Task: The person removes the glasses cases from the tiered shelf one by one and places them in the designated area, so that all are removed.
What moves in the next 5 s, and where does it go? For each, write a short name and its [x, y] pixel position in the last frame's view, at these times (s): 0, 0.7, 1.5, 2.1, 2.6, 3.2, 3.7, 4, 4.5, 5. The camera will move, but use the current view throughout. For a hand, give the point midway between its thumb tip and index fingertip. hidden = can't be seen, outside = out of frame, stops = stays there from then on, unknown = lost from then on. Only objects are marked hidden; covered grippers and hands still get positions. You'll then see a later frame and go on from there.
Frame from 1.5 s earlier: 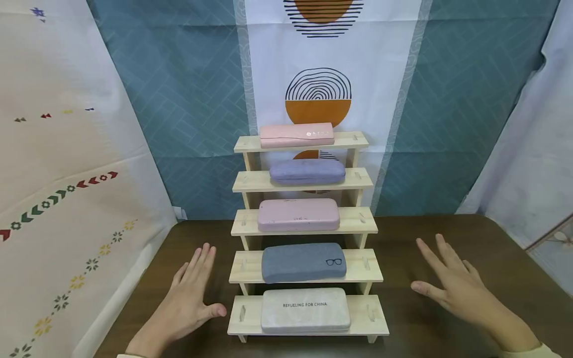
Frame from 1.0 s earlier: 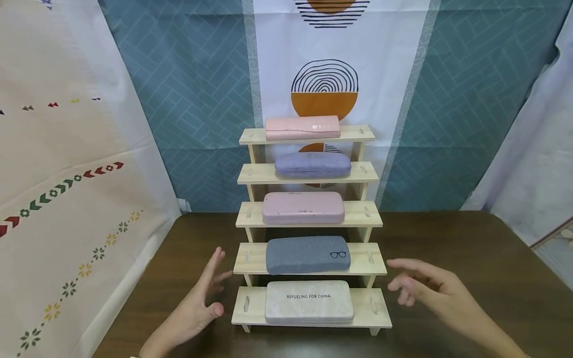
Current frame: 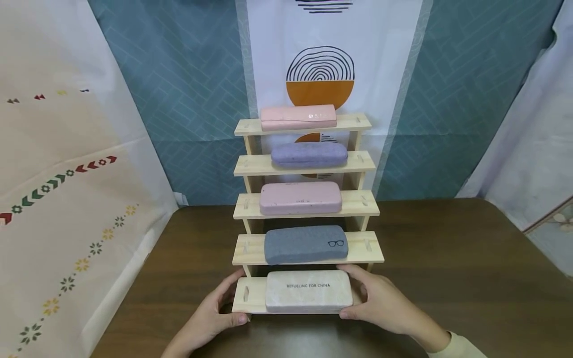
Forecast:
white glasses case with printed text: [309, 291] [335, 295] [358, 296] [371, 297] [371, 295] [370, 295] [370, 294] [370, 293] [369, 292] [392, 292]
left hand: [243, 293] [234, 291] [232, 291] [232, 292] [231, 291] [234, 292] stops
right hand: [334, 291] [361, 291] [386, 294] [399, 295] [398, 294] [395, 293] [394, 294] [393, 292] [395, 293] [420, 292]

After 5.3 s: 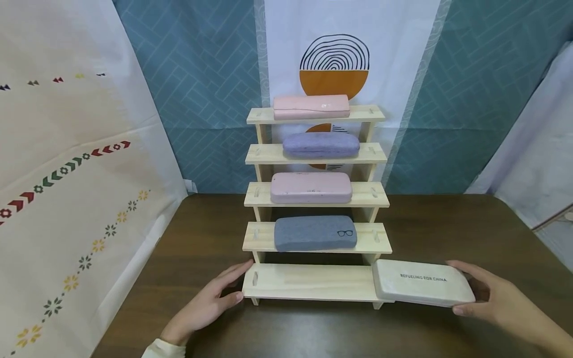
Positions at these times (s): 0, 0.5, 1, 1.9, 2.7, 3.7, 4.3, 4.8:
white glasses case with printed text: [424, 282] [468, 300] [471, 296] [470, 280] stops
blue-gray glasses case with glasses icon: [315, 233] [315, 233] [315, 233] [315, 233] [315, 233] [315, 233] [315, 234] [334, 233]
right hand: [448, 284] [489, 295] [494, 295] unknown

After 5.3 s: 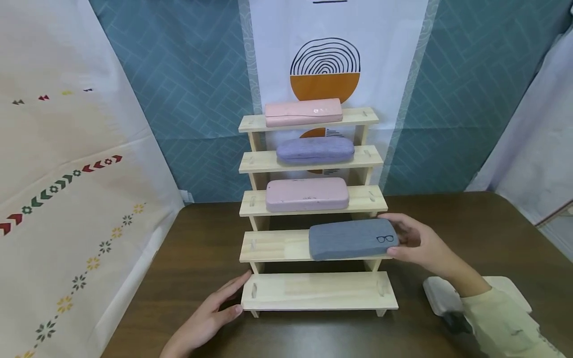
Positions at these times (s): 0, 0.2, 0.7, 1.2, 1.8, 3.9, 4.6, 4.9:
blue-gray glasses case with glasses icon: [354, 239] [361, 239] [365, 240] [390, 239] [426, 235] hidden [470, 265] [475, 266]
right hand: [383, 235] [389, 234] [391, 236] [416, 238] [454, 235] unknown

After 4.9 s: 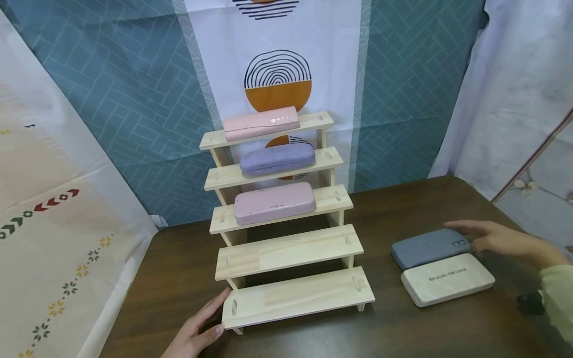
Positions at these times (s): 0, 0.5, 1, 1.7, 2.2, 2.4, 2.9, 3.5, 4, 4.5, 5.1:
blue-gray glasses case with glasses icon: [432, 248] [426, 249] [379, 273] stops
mauve-pink rounded glasses case: [275, 203] [275, 203] [275, 203] [275, 203] [275, 203] [274, 204] [280, 203] [302, 202] [316, 200] [321, 200] [340, 198]
right hand: [455, 237] [446, 237] [440, 218] [349, 187] [311, 193] [301, 198] [305, 197] [329, 194] [340, 193] [343, 193] [363, 191]

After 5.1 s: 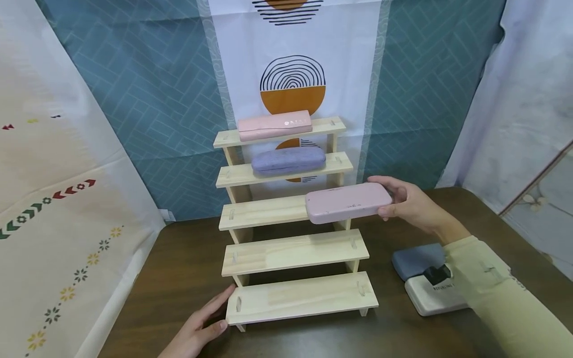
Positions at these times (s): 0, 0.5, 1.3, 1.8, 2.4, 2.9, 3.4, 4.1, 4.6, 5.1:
mauve-pink rounded glasses case: [348, 202] [355, 202] [389, 200] [410, 196] [431, 204] [437, 210] [432, 214] [420, 215] [415, 217] [367, 224]
right hand: [372, 197] [378, 196] [409, 195] [427, 192] [443, 200] [447, 206] [444, 213] [433, 221] [430, 226] [424, 202]

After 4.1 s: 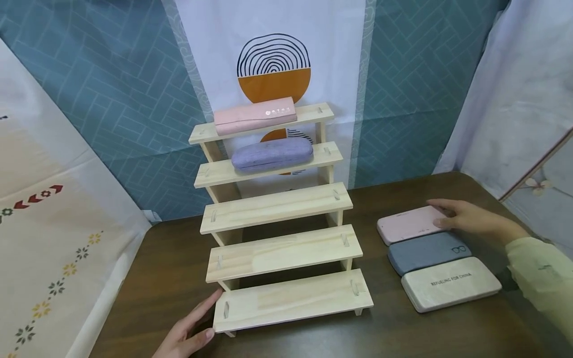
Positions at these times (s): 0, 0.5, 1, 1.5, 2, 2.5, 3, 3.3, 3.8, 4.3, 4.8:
mauve-pink rounded glasses case: [414, 224] [407, 228] [336, 269] stops
purple fabric glasses case: [272, 154] [272, 154] [272, 154] [272, 154] [272, 156] [273, 156] [280, 152] [286, 149] [304, 145] [324, 144] [339, 145]
right hand: [430, 212] [427, 217] [421, 193] [350, 152] [292, 146] [287, 153] [293, 152] [300, 146] [318, 141] [338, 140] [353, 141]

